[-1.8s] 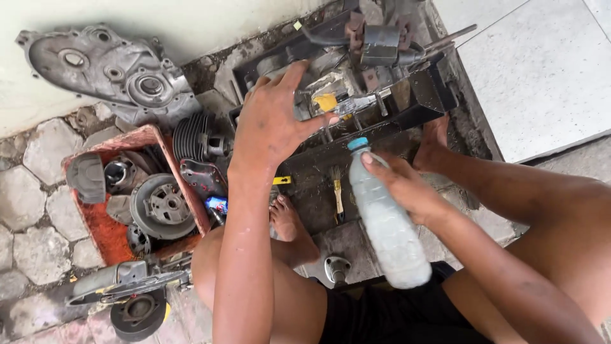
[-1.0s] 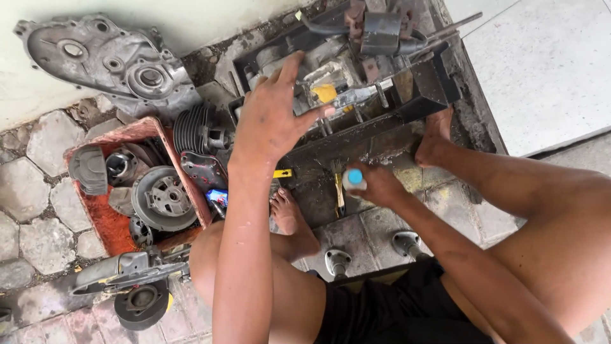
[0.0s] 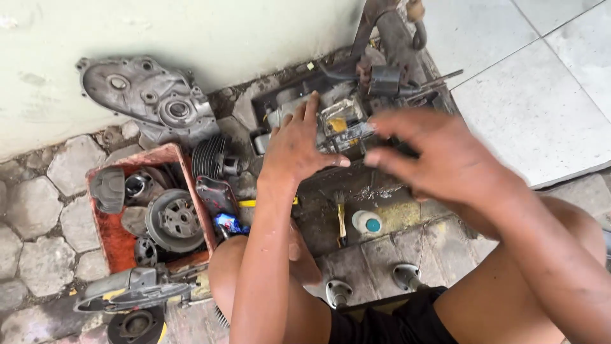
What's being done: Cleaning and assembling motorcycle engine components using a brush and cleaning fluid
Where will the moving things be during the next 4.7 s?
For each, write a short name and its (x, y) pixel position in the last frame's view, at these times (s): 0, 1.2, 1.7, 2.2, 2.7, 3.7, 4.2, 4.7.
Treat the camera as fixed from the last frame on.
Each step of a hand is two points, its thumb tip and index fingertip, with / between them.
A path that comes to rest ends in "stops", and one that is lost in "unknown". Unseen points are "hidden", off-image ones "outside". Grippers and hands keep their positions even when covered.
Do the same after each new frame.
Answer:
crankcase half with kick-start lever and yellow patch: (136, 290) (136, 290) (136, 290) (136, 290) (136, 290) (129, 312) (113, 323) (130, 338)
left hand: (349, 164)/(314, 93) (351, 139)/(321, 93) (352, 144)/(320, 92) (333, 171)/(304, 140) (216, 229)/(191, 216) (122, 269)/(124, 271) (62, 301)/(103, 299) (112, 296)/(114, 306)
right hand: (367, 162)/(364, 126) (371, 125)/(376, 65) (363, 139)/(376, 69) (358, 133)/(380, 59) (302, 168)/(319, 116) (185, 283)/(195, 280) (174, 291)/(196, 279) (166, 327)/(188, 314)

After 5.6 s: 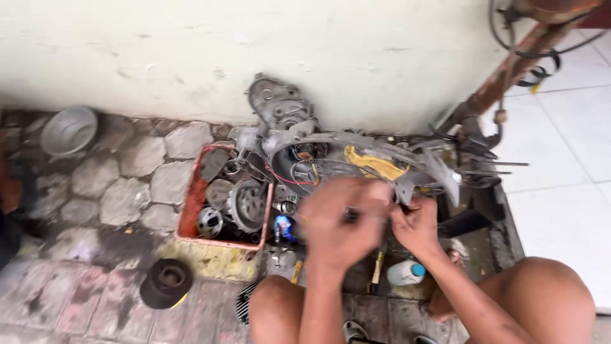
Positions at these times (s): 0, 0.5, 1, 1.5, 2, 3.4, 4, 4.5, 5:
crankcase half with kick-start lever and yellow patch: (353, 172) (417, 186) (454, 144) (462, 142) (462, 142) (446, 186) (452, 177) (452, 180) (452, 141)
left hand: (380, 189)/(381, 195) (319, 116)/(312, 127) (341, 124)/(327, 149) (376, 138)/(348, 161) (381, 136)/(349, 165) (372, 170)/(341, 176) (375, 158)/(340, 169) (383, 164)/(343, 177) (358, 127)/(330, 149)
right hand: (390, 200)/(396, 218) (461, 214)/(481, 242) (502, 141)/(519, 178) (504, 140)/(513, 174) (501, 139)/(512, 172) (482, 186)/(500, 214) (485, 178)/(507, 204) (481, 176)/(503, 204) (486, 148)/(506, 172)

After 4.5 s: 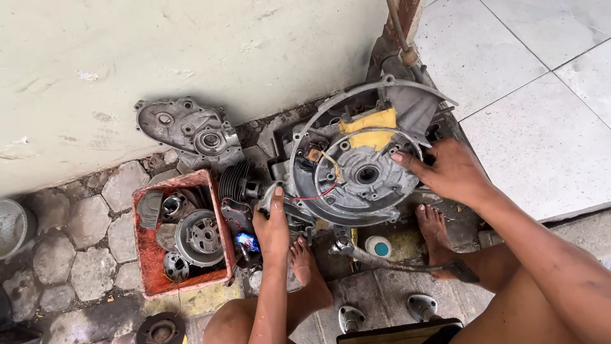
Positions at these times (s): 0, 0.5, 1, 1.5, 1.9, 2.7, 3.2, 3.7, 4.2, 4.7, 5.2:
crankcase half with kick-start lever and yellow patch: (366, 175) (338, 145) (330, 120) (313, 117) (309, 125) (308, 122) (315, 116) (319, 123) (337, 138) (359, 139) (354, 150)
left hand: (284, 185)/(261, 201) (222, 171)/(225, 185) (216, 149)/(208, 162) (216, 132)/(220, 139) (235, 157)/(238, 155) (232, 145)/(232, 163) (267, 149)/(246, 146) (278, 149)/(256, 142) (283, 146)/(249, 140) (285, 139)/(266, 124) (281, 136)/(266, 128)
right hand: (400, 152)/(433, 174) (384, 132)/(416, 151) (378, 104)/(394, 109) (362, 108)/(396, 110) (351, 112)/(388, 121) (364, 136)/(380, 96) (373, 151)/(388, 117) (374, 198)/(387, 141) (378, 199)/(397, 182) (370, 207)/(392, 202) (368, 207)/(385, 205)

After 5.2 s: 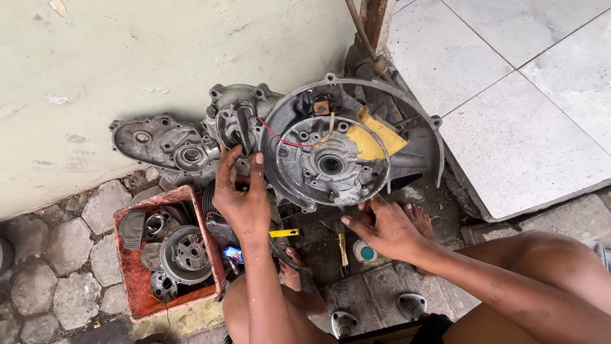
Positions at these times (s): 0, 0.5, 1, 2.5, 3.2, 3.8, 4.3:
crankcase half with kick-start lever and yellow patch: (329, 165) (333, 168) (323, 173) (340, 175) (335, 183) (344, 173) (341, 180)
left hand: (255, 157)/(240, 150) (256, 159)/(241, 154) (256, 175)/(240, 167) (267, 194)/(269, 191) (253, 210)/(249, 200) (255, 216)/(263, 194) (264, 193)/(266, 185)
right hand: (347, 219)/(365, 215) (340, 214)/(370, 229) (336, 217)/(363, 233) (361, 216)/(380, 229) (363, 221)/(383, 244) (378, 219)/(390, 263) (376, 246)/(403, 256)

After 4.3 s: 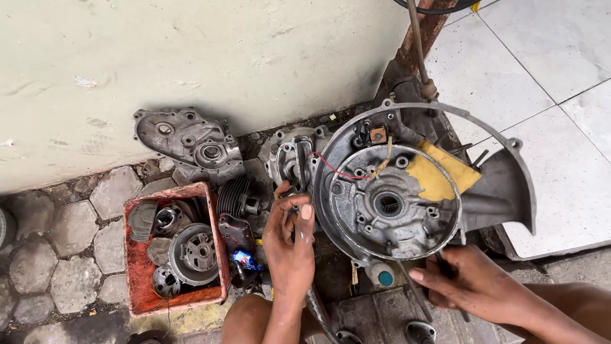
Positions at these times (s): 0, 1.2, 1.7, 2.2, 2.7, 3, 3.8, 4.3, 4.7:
crankcase half with kick-start lever and yellow patch: (387, 204) (365, 206) (367, 207) (370, 202) (381, 199) (381, 201) (375, 199) (370, 199) (378, 186)
paintbrush with wooden, black-tipped handle: (354, 276) (354, 276) (354, 276) (354, 276) hidden hidden hidden (443, 316) (381, 229)
left hand: (308, 211)/(308, 201) (364, 230)/(344, 201) (371, 241)/(338, 205) (367, 249)/(342, 216) (367, 248)/(338, 213) (370, 245)/(340, 213) (373, 250)/(343, 218) (368, 253)/(341, 219) (354, 231)/(335, 211)
right hand: (412, 277)/(442, 291) (383, 286)/(393, 289) (401, 327)/(398, 280) (379, 287)/(371, 273) (328, 280)/(321, 274) (333, 255)/(329, 247) (389, 242)/(402, 248) outside/(426, 320) (404, 265)/(366, 236)

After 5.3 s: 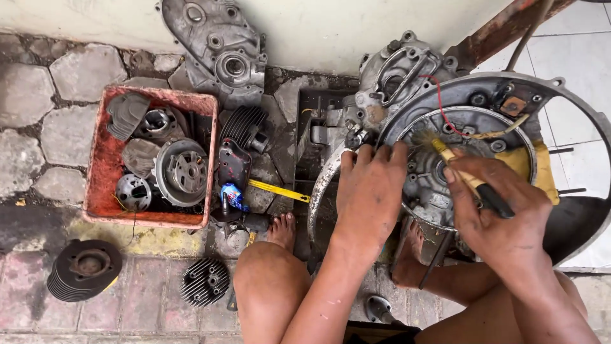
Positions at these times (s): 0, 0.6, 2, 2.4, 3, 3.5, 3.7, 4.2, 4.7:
paintbrush with wooden, black-tipped handle: (460, 169) (447, 175) (284, 186) (307, 176) (359, 151) (346, 175) (361, 167) (410, 153) (470, 149)
small blue detergent packet: (232, 197) (232, 197) (236, 194) (237, 176) (241, 141) (313, 190) (330, 181) (319, 158) (337, 151)
left hand: (393, 171)/(400, 160) (381, 179)/(393, 157) (235, 204)/(228, 200) (238, 190)/(238, 183) (225, 143)/(222, 139) (302, 195)/(322, 151) (336, 205)/(341, 146) (329, 164)/(333, 148) (327, 159)/(342, 138)
right hand: (450, 171)/(454, 171) (444, 178)/(434, 181) (287, 191)/(272, 184) (299, 178)/(290, 170) (354, 155)/(352, 146) (336, 177)/(332, 166) (348, 163)/(347, 157) (406, 158)/(403, 150) (478, 149)/(477, 143)

